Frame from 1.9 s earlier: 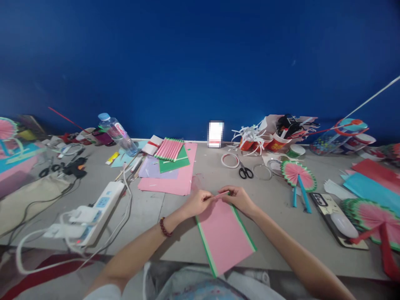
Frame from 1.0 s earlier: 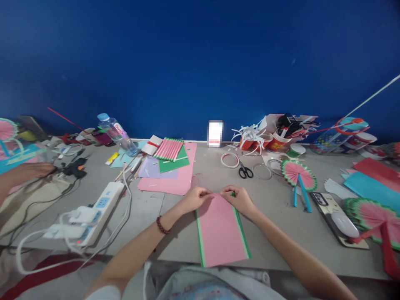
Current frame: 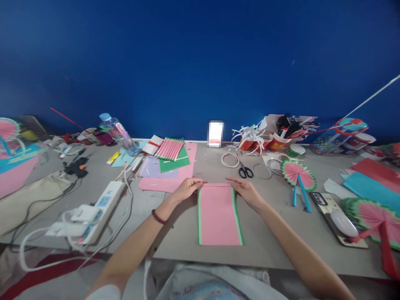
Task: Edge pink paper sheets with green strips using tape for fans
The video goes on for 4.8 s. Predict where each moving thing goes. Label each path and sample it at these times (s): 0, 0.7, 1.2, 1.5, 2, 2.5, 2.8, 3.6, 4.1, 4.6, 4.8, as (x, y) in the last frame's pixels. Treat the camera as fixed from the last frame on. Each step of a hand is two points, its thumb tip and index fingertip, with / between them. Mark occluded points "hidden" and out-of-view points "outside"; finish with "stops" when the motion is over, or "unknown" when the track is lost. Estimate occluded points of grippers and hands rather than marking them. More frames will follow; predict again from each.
pink paper sheet with green edge strips: (219, 214) (216, 163) (213, 168) stops
left hand: (206, 183)/(209, 184) (199, 182)/(203, 179) (202, 192)/(208, 185) (204, 190)/(207, 188) (203, 186)/(203, 188) (204, 183)/(205, 185) stops
right hand: (230, 183)/(224, 180) (238, 187)/(230, 181) (229, 190)/(223, 186) (230, 191)/(223, 188) (227, 186)/(225, 186) (228, 181)/(226, 182) (228, 179)/(228, 182) (230, 181)/(227, 182) stops

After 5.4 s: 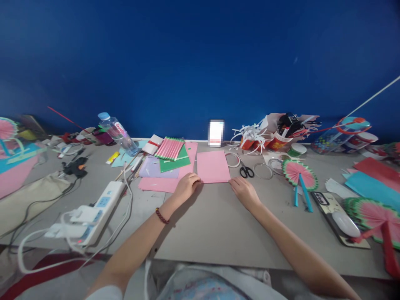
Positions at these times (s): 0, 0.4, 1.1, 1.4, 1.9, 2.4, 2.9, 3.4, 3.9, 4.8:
left hand: (201, 181)/(202, 184) (200, 182)/(202, 186) (198, 191)/(201, 188) (199, 192)/(202, 188) (207, 193)/(209, 182) (210, 196)/(211, 183) (209, 195)/(211, 183) (206, 194)/(211, 184) (207, 195)/(210, 183) (214, 200)/(215, 183)
right hand: (232, 184)/(228, 185) (233, 185)/(228, 185) (232, 191)/(227, 183) (232, 193)/(227, 184) (230, 193)/(223, 183) (230, 194)/(221, 184) (230, 194)/(221, 183) (230, 193)/(221, 183) (229, 194)/(220, 183) (221, 195)/(216, 182)

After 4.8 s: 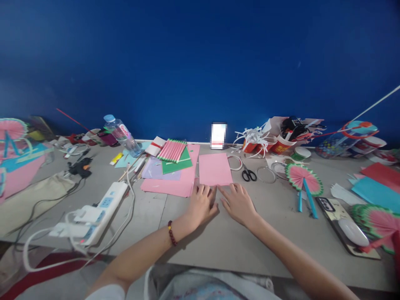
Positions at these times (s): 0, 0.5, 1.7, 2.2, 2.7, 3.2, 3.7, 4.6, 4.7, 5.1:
pink paper sheet with green edge strips: (215, 169) (215, 169) (224, 195) (221, 204) (213, 225) (214, 238) (218, 235) (220, 236) (221, 236) (222, 239)
left hand: (215, 203)/(216, 186) (210, 201)/(210, 189) (207, 185)/(205, 173) (211, 189)/(207, 194) (212, 189)/(209, 196) (220, 200)/(213, 205) (220, 197)/(221, 200) stops
right hand: (223, 198)/(218, 185) (232, 194)/(225, 187) (221, 209)/(212, 204) (226, 194)/(223, 181) (226, 195)/(225, 200) (219, 200)/(219, 201) (221, 197)/(221, 201) (225, 200)/(221, 200) stops

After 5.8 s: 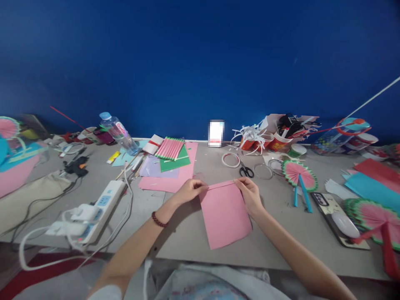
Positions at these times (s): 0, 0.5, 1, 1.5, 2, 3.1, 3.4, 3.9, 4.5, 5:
pink paper sheet with green edge strips: (225, 214) (220, 209) (220, 208) (223, 206) (216, 204) (217, 208) (216, 208) (219, 208) (223, 210) (220, 179)
left hand: (209, 187)/(209, 191) (208, 183)/(205, 185) (205, 181)/(205, 176) (206, 182)/(203, 170) (202, 178)/(201, 177) (204, 181)/(201, 179) (203, 181)/(201, 179) (204, 182)/(204, 180) (201, 185)/(207, 184) (200, 180)/(201, 180)
right hand: (235, 181)/(237, 184) (233, 181)/(234, 183) (234, 180)/(235, 182) (237, 179)/(238, 180) (233, 181)/(232, 176) (232, 182)/(231, 183) (236, 178)/(233, 178) (232, 183)/(231, 182) (233, 183)/(230, 185) (241, 183)/(236, 180)

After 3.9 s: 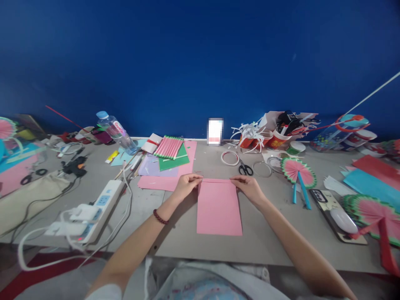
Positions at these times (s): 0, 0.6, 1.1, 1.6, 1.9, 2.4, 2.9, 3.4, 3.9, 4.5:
pink paper sheet with green edge strips: (219, 206) (223, 208) (219, 177) (215, 164) stops
left hand: (203, 180)/(203, 178) (200, 183)/(206, 183) (199, 178)/(200, 179) (202, 182)/(204, 185) (203, 183)/(204, 186) (207, 185)/(213, 181) (206, 183)/(210, 183) (204, 180)/(206, 182) (202, 181)/(203, 182) (199, 180)/(200, 183)
right hand: (231, 181)/(230, 180) (232, 181)/(229, 183) (240, 180)/(235, 178) (232, 182)/(227, 181) stops

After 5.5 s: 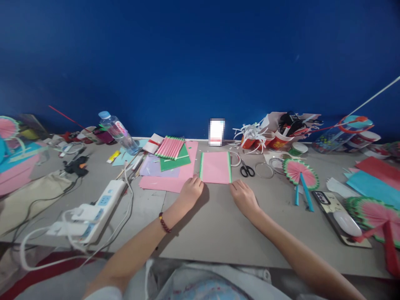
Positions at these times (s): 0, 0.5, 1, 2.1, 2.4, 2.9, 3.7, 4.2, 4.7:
pink paper sheet with green edge strips: (216, 167) (216, 167) (215, 167) (216, 168) (216, 167) (226, 163) (238, 157) (235, 159) (231, 161)
left hand: (199, 187)/(202, 189) (207, 196)/(209, 182) (206, 197)/(210, 184) (208, 191)/(213, 183) (208, 184)/(209, 183) (225, 180)/(230, 179) (223, 168)/(224, 168) (223, 167)/(224, 168) (223, 166)/(226, 165)
right hand: (234, 189)/(230, 190) (228, 193)/(223, 184) (229, 194)/(224, 185) (231, 187)/(225, 178) (230, 182)/(227, 181) (232, 181)/(230, 177) (231, 166)/(231, 170) stops

